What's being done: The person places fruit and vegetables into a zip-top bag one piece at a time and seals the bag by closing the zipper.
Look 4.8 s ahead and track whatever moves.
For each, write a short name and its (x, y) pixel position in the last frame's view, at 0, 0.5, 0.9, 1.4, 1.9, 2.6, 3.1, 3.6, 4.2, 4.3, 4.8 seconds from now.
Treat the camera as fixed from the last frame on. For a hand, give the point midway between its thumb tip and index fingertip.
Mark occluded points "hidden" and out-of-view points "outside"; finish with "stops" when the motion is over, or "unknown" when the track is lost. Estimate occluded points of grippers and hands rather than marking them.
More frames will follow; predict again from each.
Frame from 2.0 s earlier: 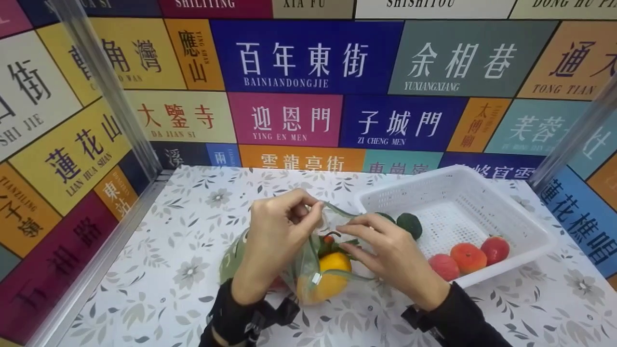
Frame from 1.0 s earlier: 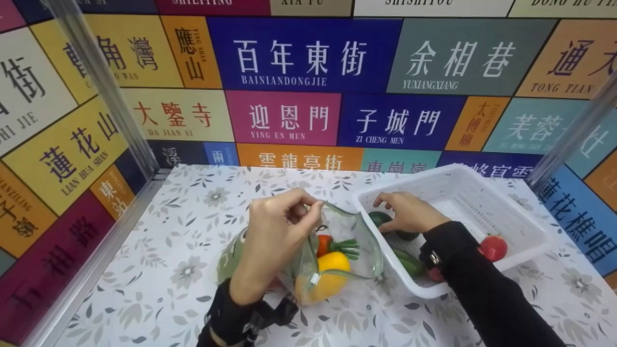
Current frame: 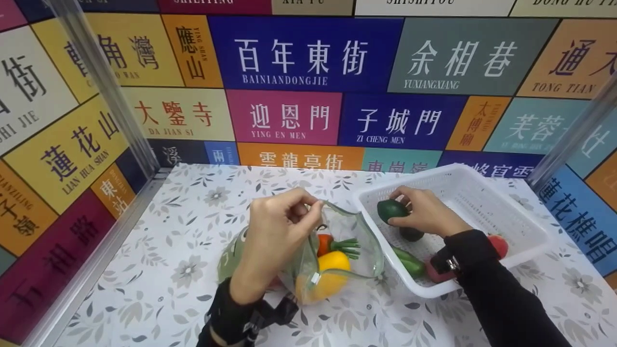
smooth dark green lime: (391, 210) (405, 206) (409, 213) (375, 240) (334, 245) hidden hidden hidden hidden hidden hidden
right hand: (395, 208) (410, 201) (414, 208) (382, 234) (339, 238) (328, 249) (370, 232) (417, 198) (416, 213) (416, 216) (415, 220)

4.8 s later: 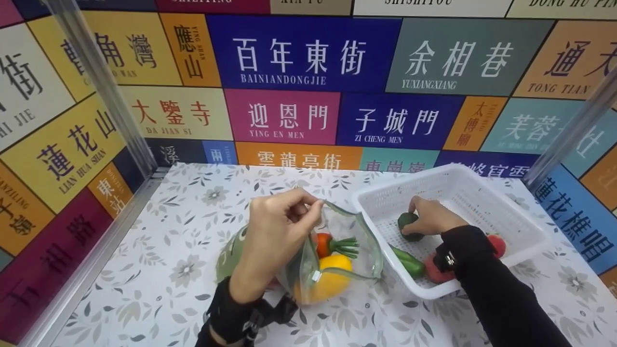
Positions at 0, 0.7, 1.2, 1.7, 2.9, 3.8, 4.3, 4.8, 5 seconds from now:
bumpy dark green avocado: (411, 227) (416, 208) (392, 232) (342, 241) (324, 232) (316, 236) hidden hidden hidden
right hand: (413, 219) (421, 205) (397, 227) (349, 238) (326, 228) (399, 215) (413, 250) (413, 262) (411, 257)

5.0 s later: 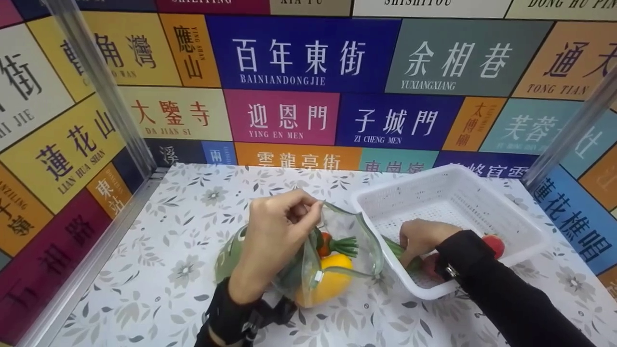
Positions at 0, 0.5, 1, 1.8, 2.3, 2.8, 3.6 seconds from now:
long green pepper: (402, 254) (395, 233) (409, 227) (404, 228) (348, 235) (329, 239) hidden
right hand: (410, 258) (406, 234) (425, 219) (433, 226) (375, 236) (336, 241) (324, 239)

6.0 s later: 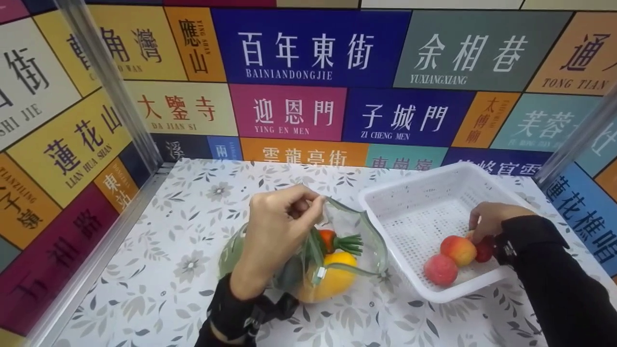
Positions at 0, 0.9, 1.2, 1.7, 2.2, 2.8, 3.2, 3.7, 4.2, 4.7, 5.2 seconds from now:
red apple with stem: (484, 248) (439, 212) (401, 227) (344, 237) (333, 246) stops
orange-yellow nectarine: (458, 251) (458, 251) (458, 251) (458, 251) (458, 251) (458, 251) (458, 251) (458, 251) (425, 243) (424, 243) (421, 219)
right hand: (477, 234) (448, 203) (413, 221) (355, 233) (339, 240) (354, 237) (407, 206) (431, 221) (426, 232) (428, 235) (426, 216)

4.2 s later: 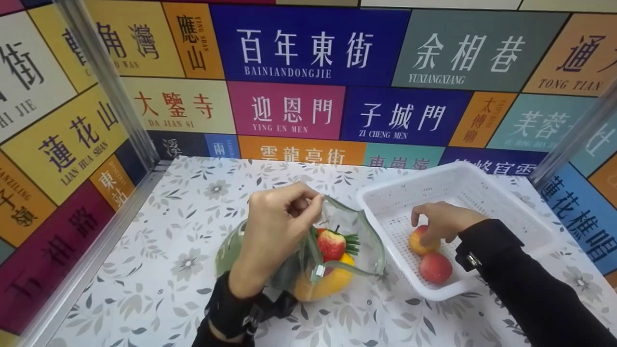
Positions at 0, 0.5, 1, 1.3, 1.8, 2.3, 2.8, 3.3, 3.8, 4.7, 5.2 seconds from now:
orange-yellow nectarine: (424, 241) (423, 241) (421, 217) (404, 215) (350, 229) (326, 223) (318, 223) stops
right hand: (424, 231) (425, 233) (424, 214) (412, 212) (360, 230) (334, 226) (330, 220) (332, 218) (375, 218) (438, 255) (441, 257)

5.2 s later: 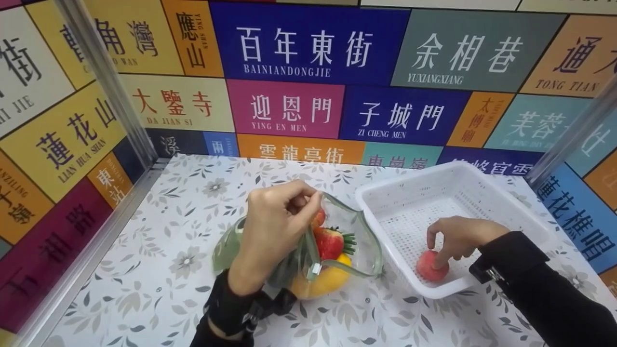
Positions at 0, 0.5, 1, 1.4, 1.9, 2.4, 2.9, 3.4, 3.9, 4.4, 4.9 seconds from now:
clear zip-top bag with green trim: (298, 247) (297, 247) (297, 247) (297, 248) (293, 248) (293, 248) (294, 245) (295, 238) (302, 230) (298, 225) (300, 210)
red apple with stem: (329, 242) (329, 242) (329, 242) (329, 242) (329, 242) (329, 242) (329, 242) (313, 240) (310, 227) (311, 224) (304, 197)
orange-yellow nectarine: (317, 217) (317, 217) (317, 217) (317, 217) hidden hidden hidden hidden (287, 195) (285, 192) (303, 170)
pink-red peach: (432, 266) (428, 266) (415, 232) (364, 236) (321, 236) (316, 239) (312, 240) (296, 232) (293, 226) (289, 220) (280, 178)
left hand: (323, 194) (323, 193) (323, 193) (325, 194) (321, 191) (325, 193) (321, 189) (312, 180) (303, 195) (304, 259) (252, 196)
right hand: (439, 256) (427, 256) (422, 225) (375, 232) (329, 237) (319, 235) (365, 217) (348, 201) (353, 177) (354, 174) (370, 156)

